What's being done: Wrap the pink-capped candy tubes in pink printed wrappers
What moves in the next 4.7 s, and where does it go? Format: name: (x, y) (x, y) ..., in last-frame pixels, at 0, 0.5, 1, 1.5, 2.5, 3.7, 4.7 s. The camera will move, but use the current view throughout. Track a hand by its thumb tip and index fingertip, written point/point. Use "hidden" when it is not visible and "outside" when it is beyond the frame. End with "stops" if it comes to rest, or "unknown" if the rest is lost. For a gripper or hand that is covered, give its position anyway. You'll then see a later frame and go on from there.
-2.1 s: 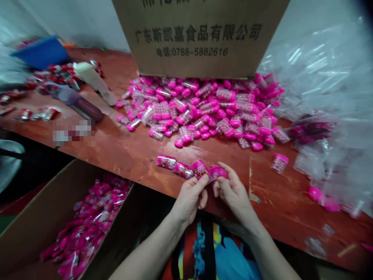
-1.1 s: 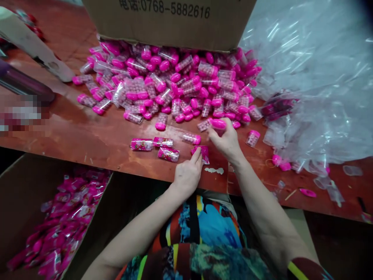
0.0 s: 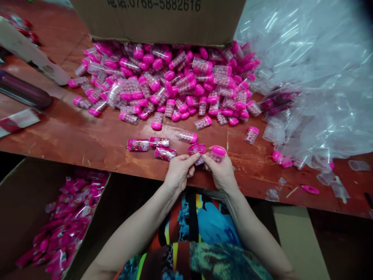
pink-capped candy tube: (217, 153) (218, 157) (205, 163) (206, 166) (205, 165) (210, 164) (191, 160)
left hand: (202, 152)/(194, 164) (195, 147)/(188, 161) (202, 151)/(201, 163) (205, 154)/(203, 169) (200, 151)/(199, 167) (194, 146)/(189, 162) (205, 155)/(208, 168)
right hand: (202, 155)/(209, 151) (215, 152)/(217, 151) (204, 164)/(205, 153) (208, 165)/(205, 151) (210, 159)/(201, 151) (209, 171)/(208, 155) unknown

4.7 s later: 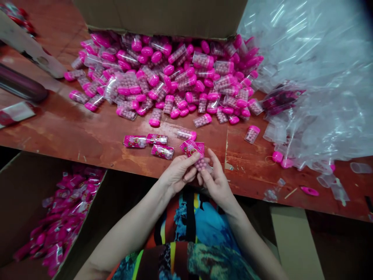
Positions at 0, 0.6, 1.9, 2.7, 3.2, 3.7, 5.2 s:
pink-capped candy tube: (189, 159) (176, 156) (163, 152) stops
pink printed wrapper: (191, 149) (173, 154) (163, 152) stops
pink-capped candy tube: (186, 135) (186, 135) (196, 125) (211, 151) (214, 152) (213, 155) (203, 158)
left hand: (203, 153)/(206, 167) (178, 154)/(187, 166) (190, 158)/(193, 153) (200, 154)/(198, 161) (200, 151)/(196, 162) (200, 154)/(195, 163) (208, 158)/(204, 169)

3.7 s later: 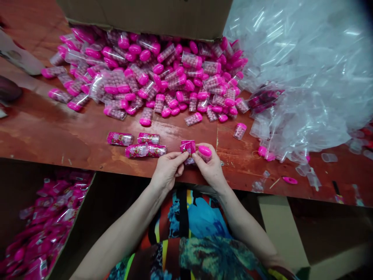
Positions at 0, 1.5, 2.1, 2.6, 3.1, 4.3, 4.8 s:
pink-capped candy tube: (204, 152) (195, 155) (186, 153) (144, 143) (150, 142) (153, 129) (153, 129)
pink printed wrapper: (188, 149) (188, 149) (183, 151) (144, 143) (150, 142) (153, 129) (153, 129)
pink-capped candy tube: (146, 117) (146, 117) (146, 117) (146, 117) (160, 117) (209, 147) (205, 149)
left hand: (192, 152)/(187, 161) (199, 155)/(196, 166) (190, 156)/(190, 169) (154, 147)/(160, 158) (162, 147)/(166, 156) (194, 155)/(190, 148) (193, 148)/(186, 158)
right hand: (193, 154)/(197, 147) (193, 163)/(197, 148) (187, 159)/(189, 146) (148, 124)/(141, 120) (163, 121)/(161, 117) (199, 149)/(205, 143) (194, 150)/(200, 145)

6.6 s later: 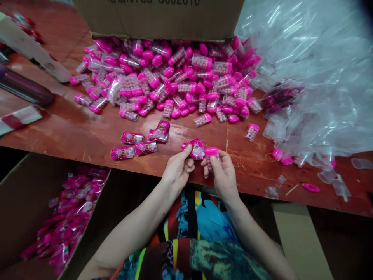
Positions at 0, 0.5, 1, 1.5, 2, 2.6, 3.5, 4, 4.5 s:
pink-capped candy tube: (211, 158) (208, 161) (204, 161) (202, 157) (197, 154) (161, 145) (159, 142) stops
pink printed wrapper: (195, 149) (194, 149) (194, 147) (194, 147) (195, 150) (161, 145) (159, 142) stops
pink printed wrapper: hidden hidden hidden hidden hidden (195, 148) (209, 143) (200, 139) (197, 141)
left hand: (196, 144)/(191, 154) (193, 144)/(189, 159) (197, 146)/(195, 162) (203, 153)/(200, 161) (205, 156)/(201, 168) (176, 145)/(183, 154) (170, 135)/(168, 129) (203, 145)/(200, 151) (200, 142)/(197, 150)
right hand: (213, 155)/(212, 152) (209, 156)/(207, 155) (205, 158)/(205, 154) (203, 166)/(205, 151) (201, 162)/(202, 148) (201, 143)/(200, 138) (205, 142)/(209, 142) (202, 139)/(208, 132) (200, 140)/(204, 130)

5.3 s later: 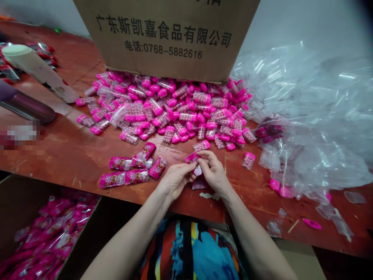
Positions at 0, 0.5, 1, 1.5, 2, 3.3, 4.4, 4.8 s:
pink-capped candy tube: (202, 146) (201, 147) (211, 157) (200, 170) (202, 175) (201, 178) (199, 181) (199, 181)
pink printed wrapper: (194, 161) (189, 156) (185, 158) (190, 160) (192, 164) (187, 165) (187, 165) (189, 169)
left hand: (200, 164)/(197, 169) (193, 156)/(190, 161) (185, 154)/(185, 160) (192, 158)/(195, 166) (203, 171)/(203, 176) (200, 169)/(202, 177) (198, 167)/(201, 170) (202, 177)/(203, 180)
right hand: (198, 160)/(195, 155) (205, 143)/(200, 142) (206, 155)/(208, 147) (198, 174)/(204, 159) (194, 182)/(202, 167) (202, 180)/(199, 165) (202, 184)/(199, 172) (195, 191)/(199, 173)

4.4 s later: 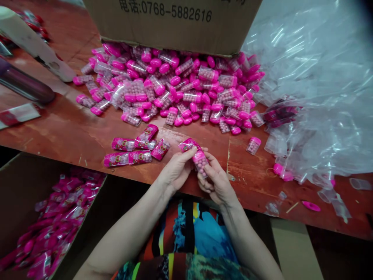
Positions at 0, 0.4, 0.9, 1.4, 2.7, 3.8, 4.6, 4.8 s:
pink-capped candy tube: (200, 163) (201, 163) (198, 164) (200, 171) (201, 165) (201, 166) (185, 158) (143, 145)
pink printed wrapper: (189, 146) (192, 150) (189, 150) (189, 152) (194, 156) (197, 155) (182, 155) (143, 145)
left hand: (200, 148)/(203, 152) (204, 157)/(205, 161) (203, 159)/(202, 164) (198, 156)/(199, 160) (203, 162)/(202, 168) (201, 162)/(203, 169) (182, 159)/(188, 170) (141, 145)/(169, 148)
right hand: (204, 164)/(201, 154) (197, 171)/(201, 155) (196, 172)/(199, 156) (200, 172)/(200, 160) (197, 175)/(203, 155) (199, 175)/(204, 157) (189, 164)/(188, 153) (185, 139)/(182, 133)

